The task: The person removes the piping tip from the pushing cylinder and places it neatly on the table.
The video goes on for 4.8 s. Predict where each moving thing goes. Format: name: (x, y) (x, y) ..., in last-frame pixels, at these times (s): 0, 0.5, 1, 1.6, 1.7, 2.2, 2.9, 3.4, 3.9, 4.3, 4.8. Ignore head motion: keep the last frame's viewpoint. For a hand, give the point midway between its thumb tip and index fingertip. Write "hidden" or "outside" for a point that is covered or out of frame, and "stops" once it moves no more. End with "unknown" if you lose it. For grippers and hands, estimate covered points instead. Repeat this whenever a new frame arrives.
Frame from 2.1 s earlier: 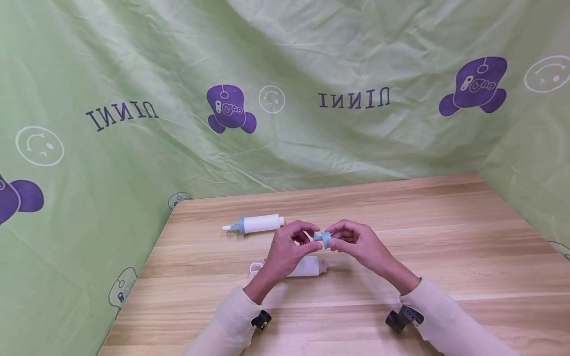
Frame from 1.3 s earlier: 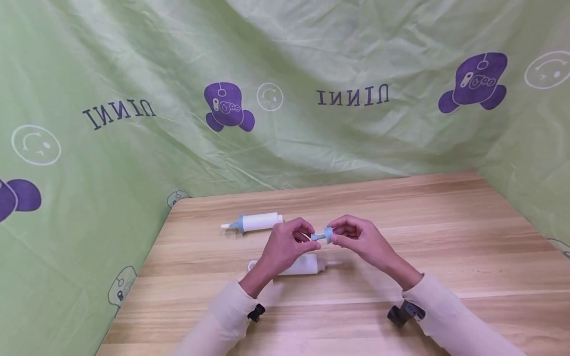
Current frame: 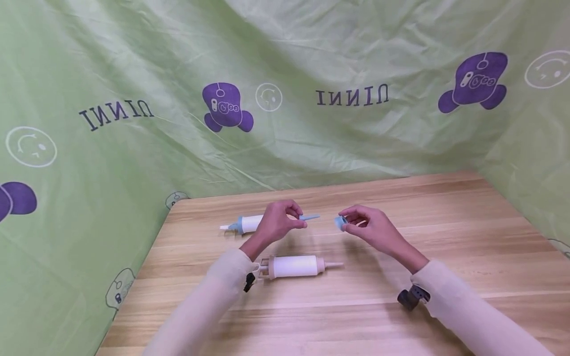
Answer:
blue piping tip: (308, 218) (309, 214) (312, 211) (315, 214) (315, 215) (318, 218) (319, 220) (320, 222) stops
left hand: (305, 222) (306, 219) (308, 214) (311, 218) (311, 220) (315, 221) (315, 225) (316, 226) (316, 226) (314, 224) (311, 224)
right hand: (342, 222) (342, 218) (343, 218) (346, 220) (345, 221) (343, 221) (342, 220) (343, 220) (345, 218) (348, 217) (353, 214)

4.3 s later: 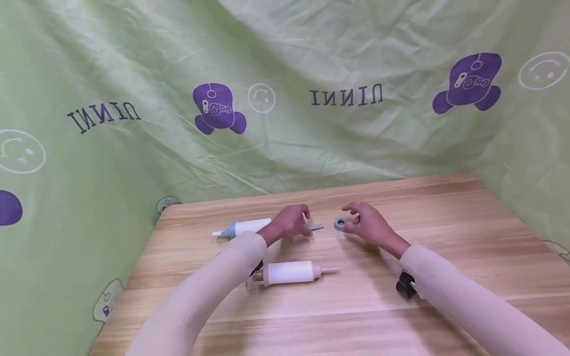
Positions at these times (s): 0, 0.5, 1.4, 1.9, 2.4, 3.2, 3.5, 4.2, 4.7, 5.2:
left hand: (310, 228) (307, 227) (298, 229) (292, 241) (277, 246) (250, 256) (247, 259) (252, 265) (258, 269) (262, 272)
right hand: (344, 219) (350, 216) (348, 219) (342, 228) (340, 235) (343, 251) (341, 254) (334, 259) (330, 261) (325, 264)

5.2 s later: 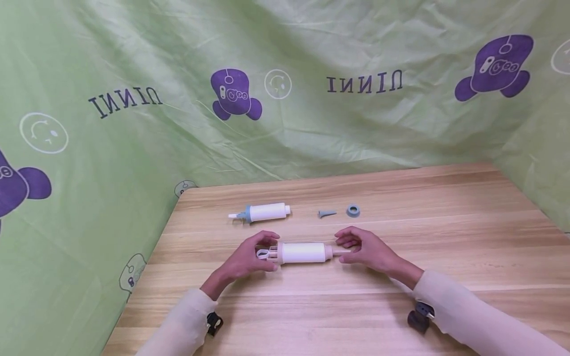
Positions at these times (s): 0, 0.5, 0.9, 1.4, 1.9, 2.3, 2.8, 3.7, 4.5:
white cylinder with pink plunger: (302, 253) (302, 253) (302, 253) (302, 253) (302, 253) (302, 253) (305, 250) (316, 246) (314, 245)
pink piping tip with ring: (331, 252) (331, 252) (331, 252) (331, 252) (331, 252) (331, 252) (335, 249) (348, 241) (346, 242)
left hand: (278, 254) (279, 256) (280, 256) (282, 255) (283, 256) (283, 255) (284, 252) (292, 250) (291, 246)

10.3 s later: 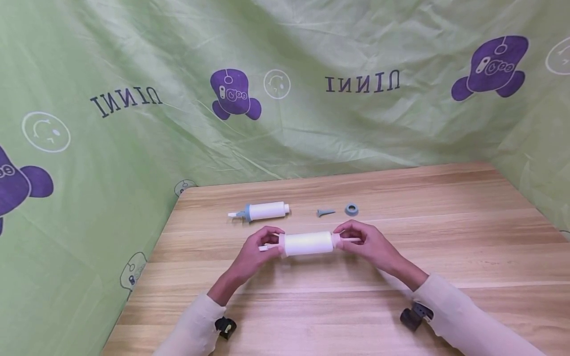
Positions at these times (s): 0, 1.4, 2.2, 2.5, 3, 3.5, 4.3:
white cylinder with pink plunger: (306, 243) (306, 244) (305, 243) (306, 243) (305, 242) (301, 242) (291, 239)
left hand: (284, 243) (282, 243) (282, 242) (283, 242) (282, 242) (278, 243) (268, 241)

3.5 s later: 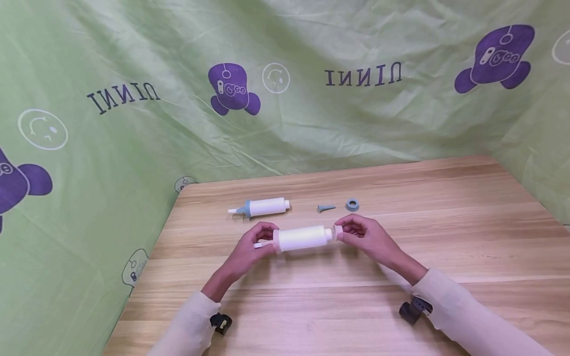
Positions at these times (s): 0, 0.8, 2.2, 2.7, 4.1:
white cylinder with pink plunger: (301, 238) (291, 235) (269, 236) stops
left hand: (278, 239) (269, 237) (248, 239) stops

